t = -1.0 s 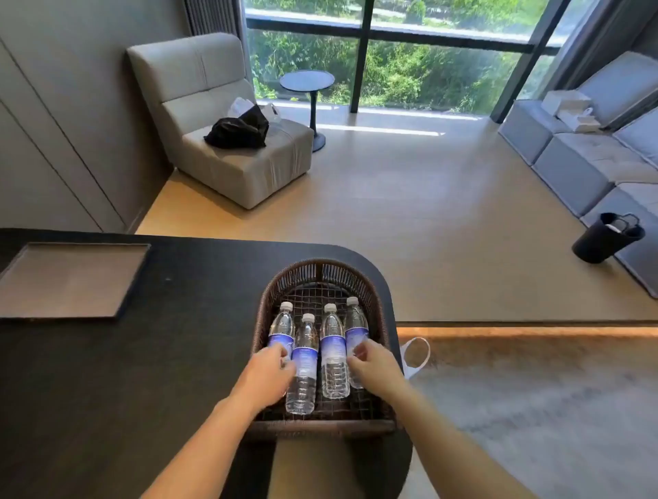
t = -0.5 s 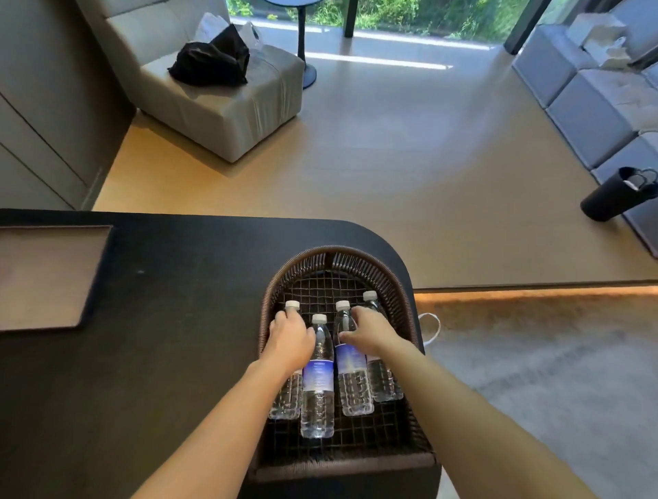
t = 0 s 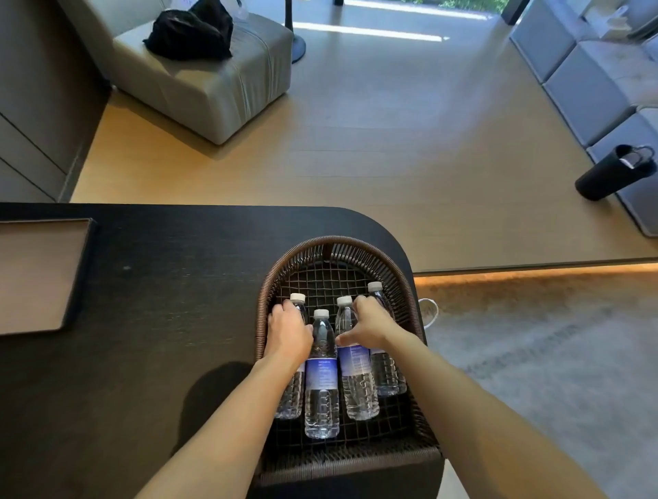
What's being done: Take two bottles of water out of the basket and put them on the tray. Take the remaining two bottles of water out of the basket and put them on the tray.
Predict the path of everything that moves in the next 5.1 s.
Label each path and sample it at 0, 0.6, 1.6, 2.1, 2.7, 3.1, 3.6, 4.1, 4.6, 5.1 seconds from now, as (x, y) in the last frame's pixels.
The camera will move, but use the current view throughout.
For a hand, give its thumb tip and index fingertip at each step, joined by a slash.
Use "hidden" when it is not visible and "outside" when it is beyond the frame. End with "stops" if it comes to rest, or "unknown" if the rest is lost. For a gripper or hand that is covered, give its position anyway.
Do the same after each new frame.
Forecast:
clear water bottle with blue label: (293, 360) (305, 386) outside outside outside outside outside outside outside outside
clear water bottle with blue label: (355, 359) (366, 382) outside outside outside outside outside outside outside outside
left hand: (309, 324)/(289, 303) (330, 378)/(314, 330) outside outside outside outside outside outside outside outside
right hand: (335, 342)/(352, 314) (351, 380)/(367, 332) outside outside outside outside outside outside outside outside/(67, 478)

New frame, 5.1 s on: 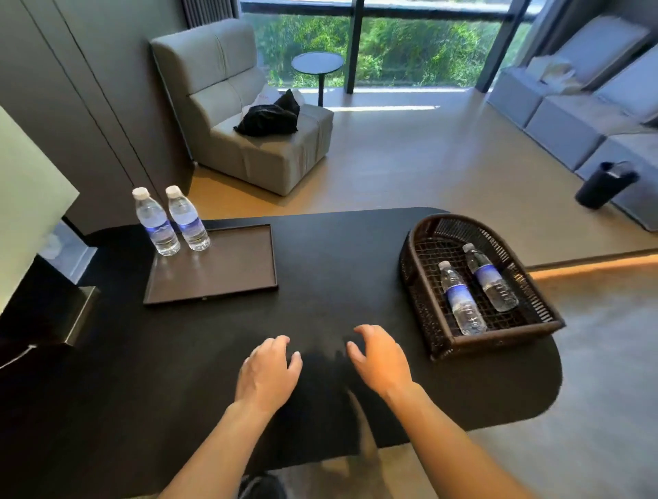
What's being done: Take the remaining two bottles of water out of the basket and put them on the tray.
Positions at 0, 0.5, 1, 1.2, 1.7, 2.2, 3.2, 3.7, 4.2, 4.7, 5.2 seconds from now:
clear water bottle with blue label: (461, 299) (461, 299) (461, 299) (461, 299) (461, 299) (457, 299) (482, 282) (386, 324) (222, 323) (143, 263) (140, 247)
clear water bottle with blue label: (489, 278) (489, 278) (489, 278) (489, 278) (489, 278) (482, 277) (540, 282) (446, 316) (285, 298) (198, 252) (181, 241)
left hand: (297, 348)/(288, 333) (448, 346)/(434, 329) (474, 287)/(462, 283) (468, 276)/(455, 277) (470, 280)/(442, 278) (466, 282)/(450, 269) (494, 283)/(478, 244) (400, 319)/(377, 273) (242, 316)/(205, 275) (164, 264)/(130, 230) (156, 251)/(130, 225)
right hand: (349, 340)/(355, 326) (503, 350)/(506, 338) (506, 280)/(510, 276) (489, 265)/(493, 261) (464, 269)/(472, 256) (467, 270)/(467, 249) (521, 282)/(554, 242) (425, 316)/(451, 265) (273, 305)/(286, 253) (192, 263)/(202, 223) (174, 252)/(189, 223)

